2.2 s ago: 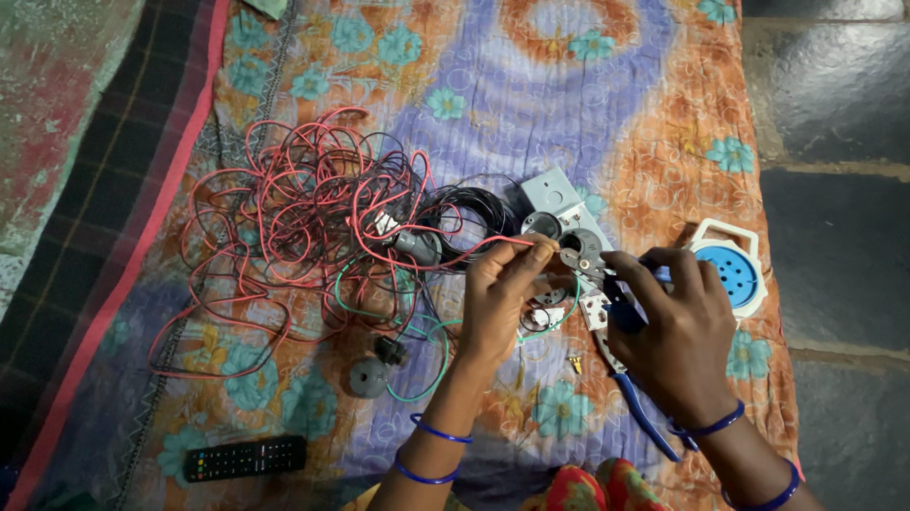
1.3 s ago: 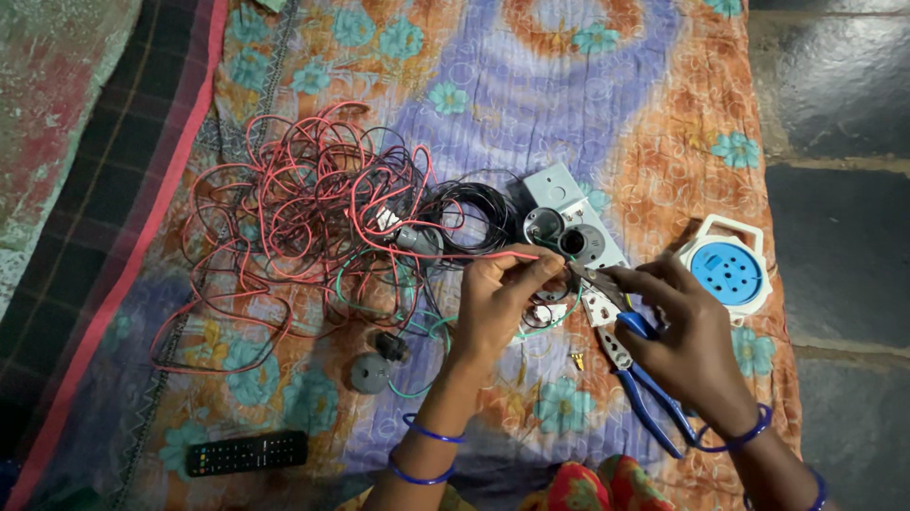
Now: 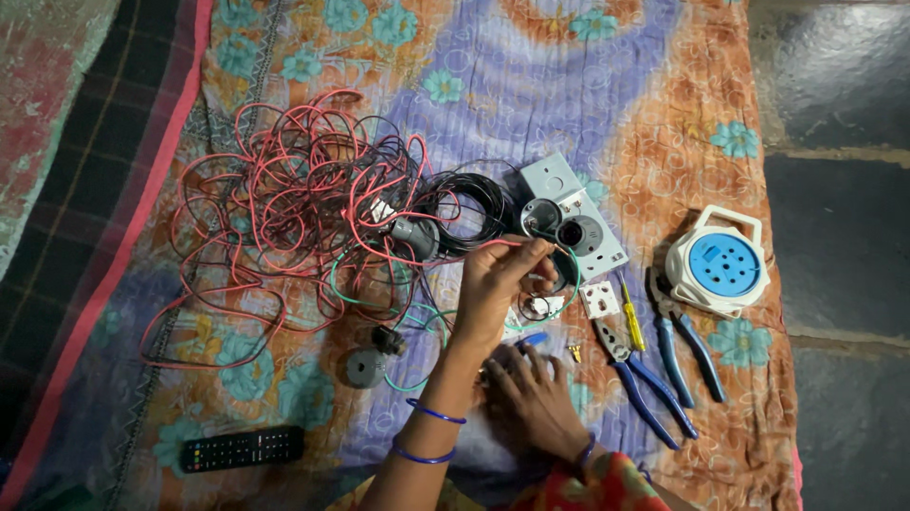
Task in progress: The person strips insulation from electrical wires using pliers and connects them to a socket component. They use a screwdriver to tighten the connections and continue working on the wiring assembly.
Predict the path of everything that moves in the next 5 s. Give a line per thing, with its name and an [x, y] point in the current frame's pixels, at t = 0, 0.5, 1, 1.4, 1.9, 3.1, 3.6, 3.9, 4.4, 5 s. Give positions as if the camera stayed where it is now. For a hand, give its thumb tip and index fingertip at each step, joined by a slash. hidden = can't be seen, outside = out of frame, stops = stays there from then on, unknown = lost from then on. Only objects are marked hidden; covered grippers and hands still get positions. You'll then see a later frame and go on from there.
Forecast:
small blue-handled wire stripper: [512, 358] [520, 380] stops
red wire: [491, 244] [502, 250] [509, 251] [507, 242] [509, 246] [506, 280] [512, 285] [508, 287] [464, 297] [462, 299]
white switch with green wire: hidden [595, 285] [612, 289] [498, 331] stops
left hand: [535, 246]/[548, 252] [554, 254]/[556, 266] [564, 259]/[566, 268] [558, 260]/[558, 265] [559, 261]/[562, 267] [558, 292]/[554, 300] [560, 299]/[561, 307] [554, 303]/[552, 311] [557, 299]/[559, 310] [555, 299]/[551, 296]
right hand: [503, 405]/[495, 360] [570, 273]/[578, 246] [584, 265]/[590, 258] [599, 261]/[577, 268] [576, 274]/[584, 264] [599, 323]/[602, 321] [570, 308]/[574, 300] [570, 314]/[571, 310] [580, 299]/[584, 298] [579, 300]/[573, 292]

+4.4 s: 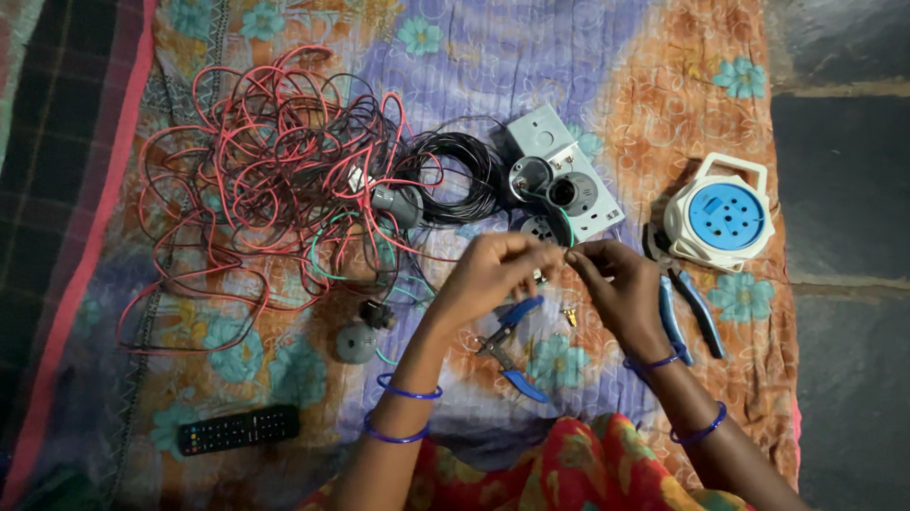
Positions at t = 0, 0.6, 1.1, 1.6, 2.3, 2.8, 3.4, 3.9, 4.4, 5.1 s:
red wire: [448, 260] [447, 262] [448, 253] [450, 252] [462, 259] [472, 289] [508, 301] [501, 300] [473, 294] [479, 303]
round grey junction box: [530, 179] [530, 179] [530, 179] [530, 179] [530, 179] [530, 179] [522, 180] [504, 199] [472, 227] [488, 216]
black bulb holder: [375, 314] [375, 314] [375, 314] [375, 314] [375, 314] [375, 314] [375, 314] [375, 314] [411, 309] [469, 301]
left hand: [547, 260]/[550, 270] [546, 259]/[541, 255] [546, 255]/[547, 249] [543, 256]/[544, 252] [562, 252]/[562, 241] [565, 302]/[572, 283] [519, 171]/[502, 164] [500, 194]/[484, 188] [483, 195]/[482, 189] [365, 343]/[367, 338]
right hand: [573, 256]/[577, 254] [571, 258]/[565, 248] [579, 257]/[565, 265] [570, 262]/[566, 263] [611, 226]/[605, 228] [585, 263]/[582, 247] [550, 272]/[552, 249] [555, 267]/[551, 256] [545, 271]/[550, 261] [561, 276]/[569, 267]

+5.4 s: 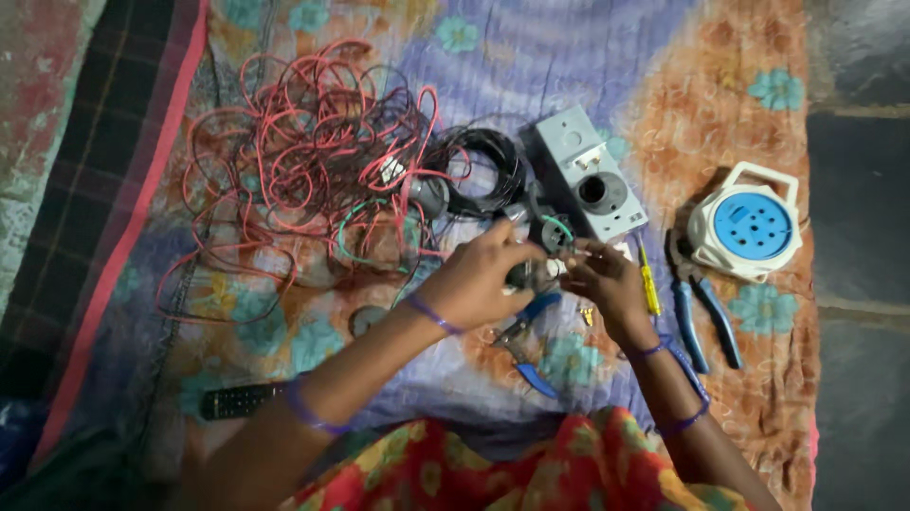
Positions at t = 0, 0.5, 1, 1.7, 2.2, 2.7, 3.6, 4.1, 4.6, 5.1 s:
red wire: [434, 254] [463, 243] [466, 240] [472, 233] [472, 233] [472, 233] [491, 244] [515, 223] [541, 232] [536, 236]
black bulb holder: [523, 273] [560, 229] [572, 238] [567, 259] [533, 251] [532, 241] [462, 202] [476, 205] [517, 209] [525, 214]
black bulb holder ring: hidden hidden hidden hidden [648, 225] [585, 276] hidden hidden hidden hidden
left hand: [525, 297]/[538, 262] [576, 255]/[561, 215] [575, 263]/[564, 223] [555, 245]/[557, 262] [523, 218]/[530, 262] [541, 242]/[545, 239] [460, 215]/[459, 184] [483, 225]/[474, 194] [528, 232]/[514, 192] [533, 235]/[518, 202]
right hand: [578, 256]/[578, 241] [599, 235]/[575, 233] [601, 226]/[589, 245] [590, 250]/[580, 256] [667, 240]/[663, 216] [587, 292]/[587, 267] [517, 235]/[510, 226] [530, 217]/[528, 207] [558, 249]/[551, 249] [554, 253]/[550, 261]

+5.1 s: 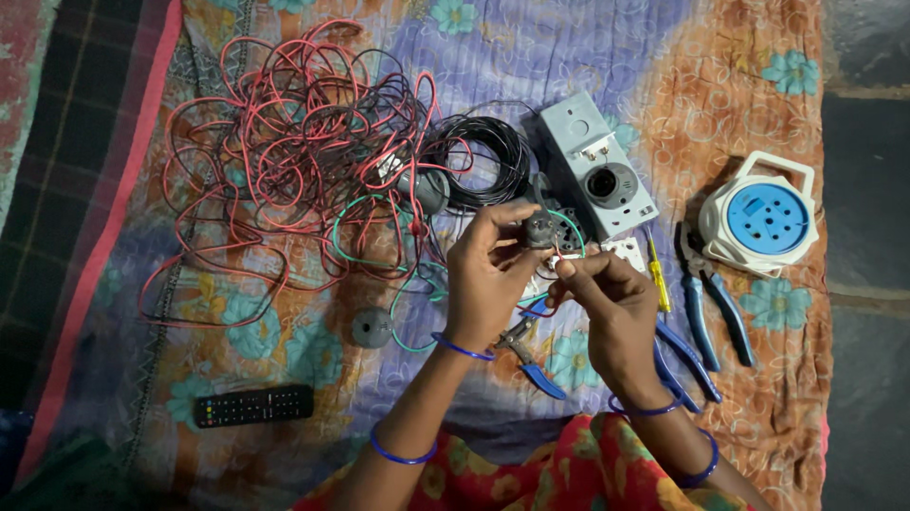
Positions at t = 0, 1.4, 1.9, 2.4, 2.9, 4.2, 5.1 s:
red wire: [555, 263] [562, 263] [564, 266] [572, 273] [462, 290] [369, 248] [520, 233]
black wire: hidden hidden hidden hidden [466, 304] [448, 270] [541, 326]
black bulb holder: [539, 230] [549, 248] [554, 251] [560, 267] [568, 276] [379, 134] [504, 179]
left hand: [545, 247]/[529, 211] [540, 264]/[549, 225] [536, 264]/[566, 228] [547, 277]/[577, 244] [557, 296]/[582, 266] [396, 163]/[403, 103] [533, 193]/[523, 143]
right hand: [569, 268]/[564, 276] [568, 270]/[573, 271] [570, 279]/[569, 268] [577, 283]/[581, 258] [581, 282]/[573, 266] [462, 269]/[449, 246] [603, 304]/[607, 295]

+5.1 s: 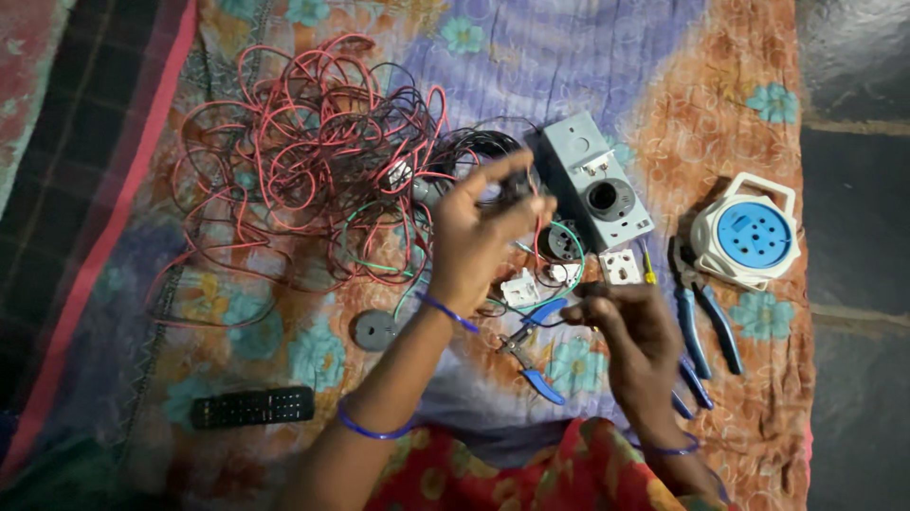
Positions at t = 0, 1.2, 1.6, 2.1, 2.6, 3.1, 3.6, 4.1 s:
red wire: [537, 227] [574, 263] [577, 273] [577, 277] [575, 283] [582, 290] [580, 295] [576, 295]
black wire: [547, 324] [557, 316] [564, 316] [564, 317] [567, 318] stops
black bulb holder: [515, 185] [566, 229] [573, 232] [572, 238] [576, 244] [581, 246] [587, 253] [589, 256]
left hand: [542, 197]/[532, 152] [580, 244]/[573, 210] [570, 245]/[577, 212] [561, 247]/[577, 217] [565, 247]/[581, 220] [566, 243]/[585, 221] [568, 246]/[594, 237] [572, 248]/[599, 235]
right hand: [604, 306]/[608, 298] [586, 280]/[589, 263] [593, 279]/[590, 261] [593, 282]/[592, 264] [597, 284]/[599, 270] [605, 284]/[607, 269] [603, 286]/[607, 275] [599, 287]/[607, 281]

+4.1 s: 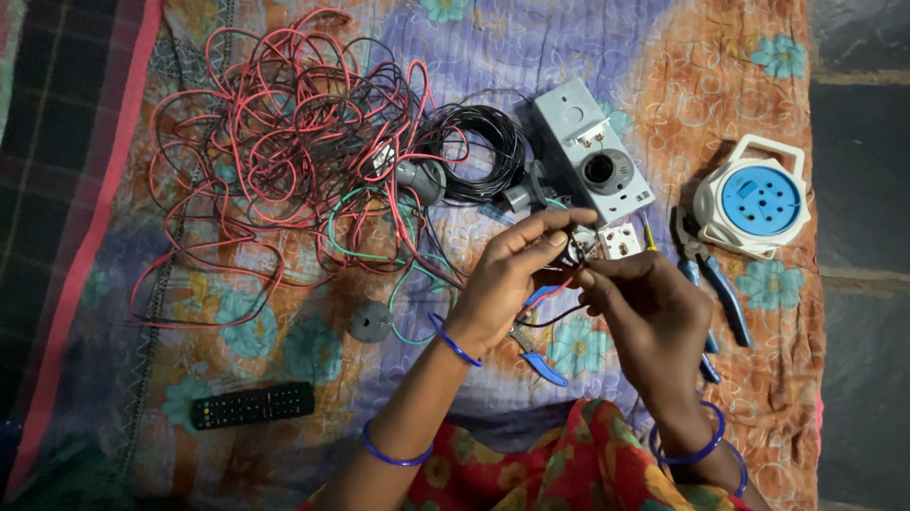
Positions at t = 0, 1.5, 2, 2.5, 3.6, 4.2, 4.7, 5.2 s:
red wire: [564, 287] [571, 289] [570, 289] [558, 286] [525, 293] [465, 282] [471, 313] [456, 276]
black wire: [559, 318] [564, 298] [562, 296] [564, 291] [504, 314] [489, 302] [487, 324] [467, 301]
black bulb holder: [577, 244] [577, 242] [579, 240] [576, 241] [543, 223] [340, 178] hidden hidden
left hand: [558, 237]/[587, 220] [578, 258]/[593, 224] [579, 262]/[586, 212] [571, 255]/[584, 221] [538, 226]/[539, 198] [332, 108]/[339, 134] [410, 157]/[407, 179] [581, 254]/[579, 254]
right hand: [590, 277]/[597, 269] [596, 270]/[598, 256] [598, 268]/[598, 255] [593, 258]/[592, 252] [561, 257]/[565, 246] [567, 258]/[574, 234] [537, 305]/[534, 308] [579, 308]/[575, 311]

